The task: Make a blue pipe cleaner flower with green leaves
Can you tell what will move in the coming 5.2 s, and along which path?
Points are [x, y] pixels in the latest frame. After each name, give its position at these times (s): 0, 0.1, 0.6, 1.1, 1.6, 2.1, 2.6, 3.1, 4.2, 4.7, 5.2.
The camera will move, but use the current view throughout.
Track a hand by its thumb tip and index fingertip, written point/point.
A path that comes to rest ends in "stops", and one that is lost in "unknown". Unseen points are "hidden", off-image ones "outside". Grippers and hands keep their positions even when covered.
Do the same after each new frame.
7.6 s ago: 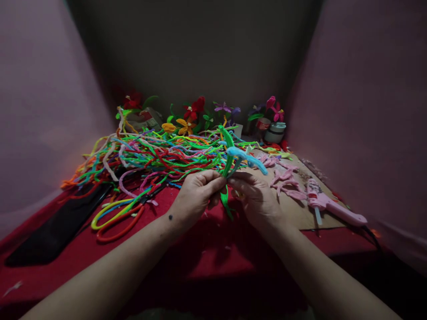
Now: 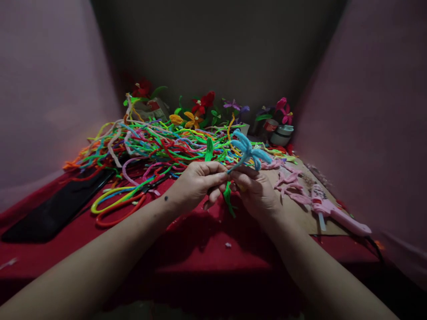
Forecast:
blue pipe cleaner flower: [248, 154] [249, 156] [253, 157] [253, 154] [251, 153] [251, 154] [256, 154] [254, 147] [260, 155] [257, 155] [254, 155]
green pipe cleaner leaf: [209, 149] [209, 149] [209, 149] [209, 149] [209, 149] [209, 149] [209, 149] [209, 149] [210, 154] [213, 157] [229, 140]
left hand: [230, 176]/[228, 183] [230, 176]/[228, 186] [232, 176]/[232, 182] [231, 177]/[228, 183] [228, 177]/[226, 187] [230, 176]/[228, 187] [233, 179]/[229, 186] [229, 176]/[229, 183] [210, 165]/[203, 170] [202, 172]/[199, 177] [221, 169]/[220, 174]

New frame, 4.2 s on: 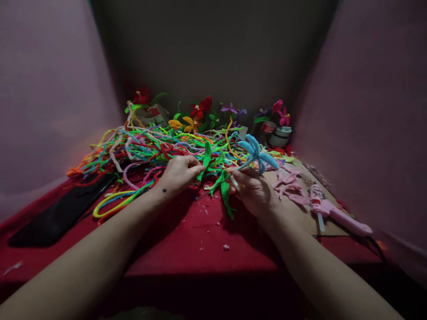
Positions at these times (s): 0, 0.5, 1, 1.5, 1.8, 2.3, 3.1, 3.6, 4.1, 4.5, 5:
blue pipe cleaner flower: [255, 156] [252, 156] [249, 156] [245, 156] [246, 158] [246, 159] [246, 156] [247, 157] [245, 152] stops
green pipe cleaner leaf: [207, 157] [212, 160] [225, 143] [230, 153] [234, 155] [234, 158] [236, 163] [236, 162] [238, 163] [241, 166] [245, 161]
left hand: [207, 167]/[201, 173] [200, 174]/[197, 180] [217, 171]/[217, 176] [225, 180]/[220, 191] [220, 185]/[228, 187] [218, 186]/[219, 186] [225, 185]/[220, 194] [221, 184]/[223, 180] [225, 179]/[219, 190] [227, 182]/[225, 191] [223, 180]/[216, 193]
right hand: [233, 173]/[233, 173] [230, 175]/[233, 177] [229, 176]/[228, 175] [227, 178]/[223, 174] [226, 180]/[223, 171] [223, 179]/[221, 173] [227, 179]/[225, 170] [228, 175]/[223, 168] [225, 179]/[220, 170] stops

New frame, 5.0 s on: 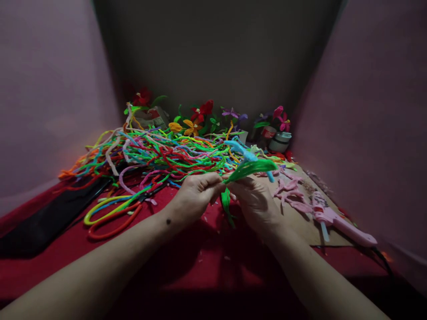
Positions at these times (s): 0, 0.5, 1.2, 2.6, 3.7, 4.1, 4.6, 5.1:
green pipe cleaner leaf: [250, 168] [245, 156] [239, 161] [242, 168] [237, 155] [240, 160] [237, 161] [241, 169]
left hand: [225, 187]/[218, 200] [230, 190]/[218, 203] [231, 189]/[226, 202] [232, 187]/[231, 197] [229, 185]/[227, 198] [225, 187]/[226, 194] [228, 186]/[220, 198] [227, 189]/[228, 191]
right hand: [227, 186]/[222, 179] [234, 190]/[230, 181] [230, 184]/[226, 183] [230, 185]/[223, 178] [232, 186]/[227, 180] [228, 183]/[225, 181] [228, 186]/[222, 176] [231, 182]/[227, 177]

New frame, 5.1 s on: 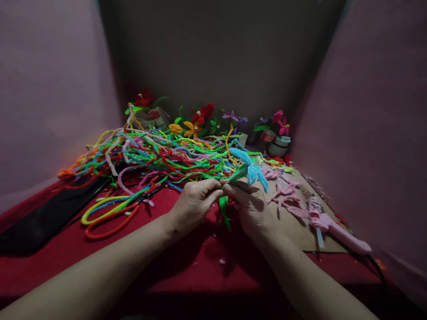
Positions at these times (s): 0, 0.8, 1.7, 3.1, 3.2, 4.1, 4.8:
blue pipe cleaner flower: [250, 168] [248, 164] [229, 148] [236, 153] stops
green pipe cleaner leaf: [239, 173] [241, 173] [235, 156] [227, 160] [229, 158] [231, 163] [233, 165]
left hand: [225, 193]/[226, 195] [227, 190]/[221, 202] [220, 180]/[218, 183] [222, 185]/[219, 196] [222, 185]/[217, 197] [220, 183]/[218, 194] [222, 181]/[214, 194]
right hand: [228, 186]/[225, 182] [228, 187]/[225, 183] [218, 180]/[215, 180] [223, 182]/[222, 185] [223, 181]/[222, 184] [223, 181]/[223, 187] [222, 182]/[215, 180]

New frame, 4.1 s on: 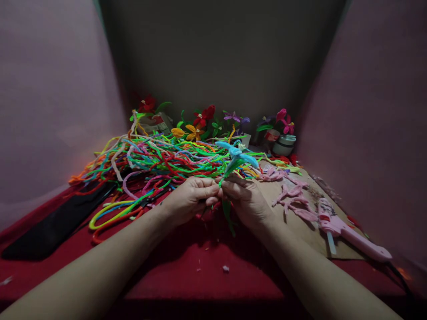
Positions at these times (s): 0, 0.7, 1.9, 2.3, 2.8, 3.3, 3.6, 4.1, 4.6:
green pipe cleaner leaf: [232, 165] [235, 168] [234, 156] [230, 164] [230, 163] [235, 166] [231, 170] [233, 164] [241, 162]
right hand: [224, 185]/[225, 191] [224, 185]/[216, 184] [221, 186]/[216, 178] [222, 187]/[218, 183] [222, 184]/[214, 178] [223, 185]/[218, 183] [221, 186]/[215, 185] [222, 186]/[215, 179] [222, 190]/[217, 182]

